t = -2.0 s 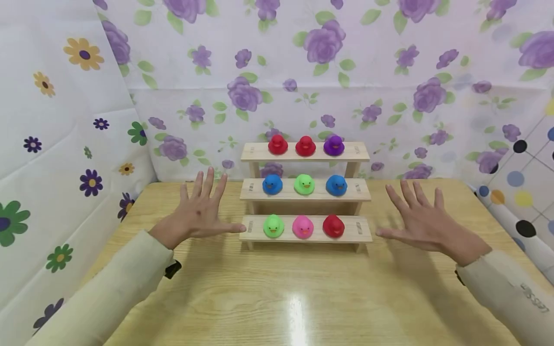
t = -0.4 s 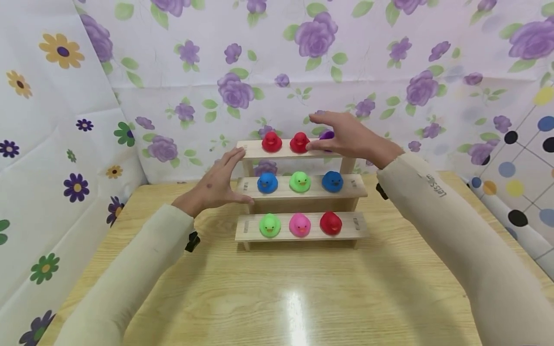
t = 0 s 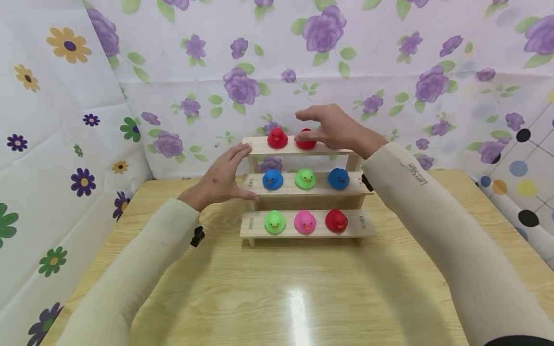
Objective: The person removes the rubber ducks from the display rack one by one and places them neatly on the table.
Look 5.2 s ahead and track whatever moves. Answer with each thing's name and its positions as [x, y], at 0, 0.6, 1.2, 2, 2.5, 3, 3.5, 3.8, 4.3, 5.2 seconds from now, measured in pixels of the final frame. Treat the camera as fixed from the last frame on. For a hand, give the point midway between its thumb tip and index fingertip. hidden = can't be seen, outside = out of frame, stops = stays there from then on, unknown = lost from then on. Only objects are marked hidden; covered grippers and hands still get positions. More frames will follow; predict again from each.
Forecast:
red rubber duck: [277, 138] [277, 138] [277, 138] [299, 124] [321, 127] [346, 137] [368, 150] [379, 156] [390, 169] [390, 194]
right hand: [293, 129] [275, 135] [271, 138] [297, 123] [320, 126] [344, 137] [367, 149] [377, 156] [391, 170] [389, 195]

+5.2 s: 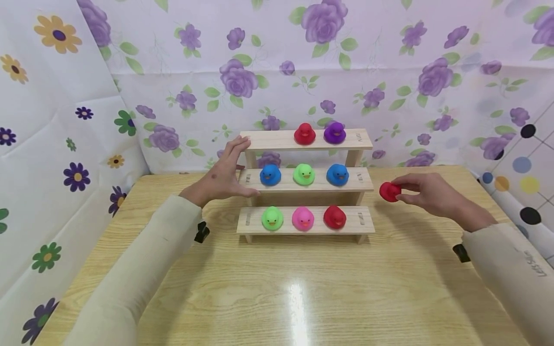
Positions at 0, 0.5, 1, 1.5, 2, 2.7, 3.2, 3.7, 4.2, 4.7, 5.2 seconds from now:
red rubber duck: [390, 191] [385, 199] [383, 203] stops
right hand: [389, 192] [384, 198] [381, 202] [383, 198] [383, 175] [376, 149] [360, 138] [345, 131] [333, 128] [323, 127] [313, 128]

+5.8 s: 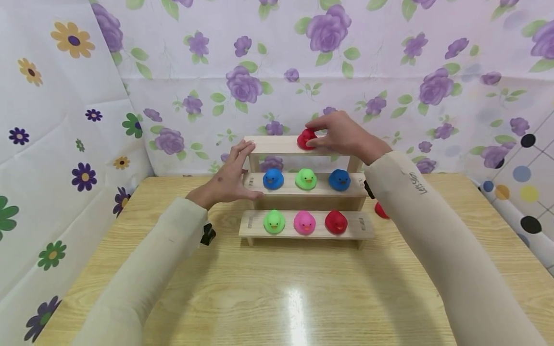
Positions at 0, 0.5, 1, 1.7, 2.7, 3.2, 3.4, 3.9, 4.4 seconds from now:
red rubber duck: [306, 139] [306, 139] [314, 126] [326, 130] [364, 153] [378, 166] [382, 171] [393, 181] [403, 187]
right hand: [303, 138] [303, 137] [312, 125] [324, 129] [363, 153] [376, 166] [380, 172] [390, 182] [400, 188]

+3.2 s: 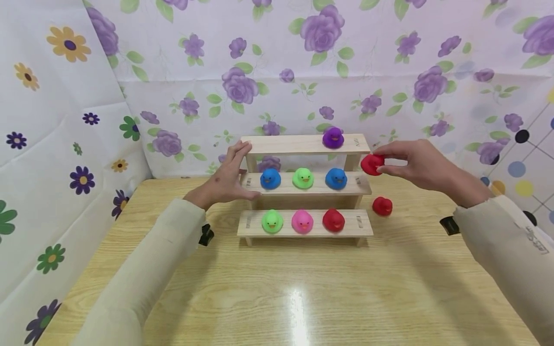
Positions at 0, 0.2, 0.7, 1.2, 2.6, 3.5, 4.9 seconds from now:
red rubber duck: [373, 164] [377, 170] [388, 179] [399, 185] [404, 205] stops
right hand: [372, 165] [375, 170] [386, 180] [396, 186] [402, 204] [400, 200] [381, 153]

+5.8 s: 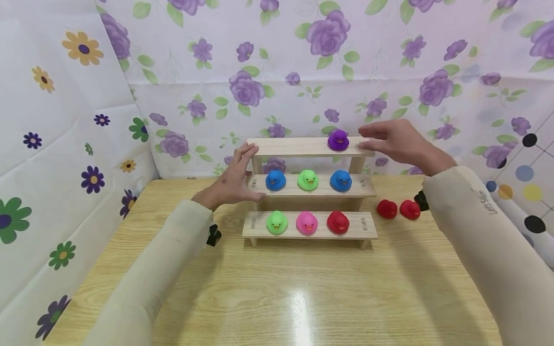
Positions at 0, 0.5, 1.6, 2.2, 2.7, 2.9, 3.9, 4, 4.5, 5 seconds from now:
purple rubber duck: [338, 140] [338, 140] [337, 141] [350, 143] [366, 148] [373, 152] [395, 183] [395, 188] [397, 205] [398, 221]
right hand: [354, 141] [342, 138] [334, 139] [349, 141] [365, 147] [372, 153] [394, 185] [395, 190] [395, 207] [397, 221]

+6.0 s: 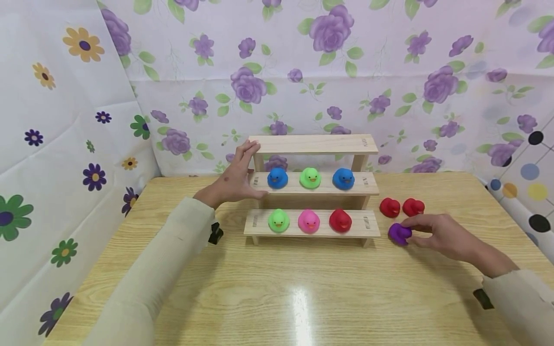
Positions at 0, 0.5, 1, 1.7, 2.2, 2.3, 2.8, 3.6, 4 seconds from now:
right hand: [399, 234] [398, 235] [399, 224] [390, 199] [379, 181] [376, 179] [358, 175] [328, 169] [309, 169]

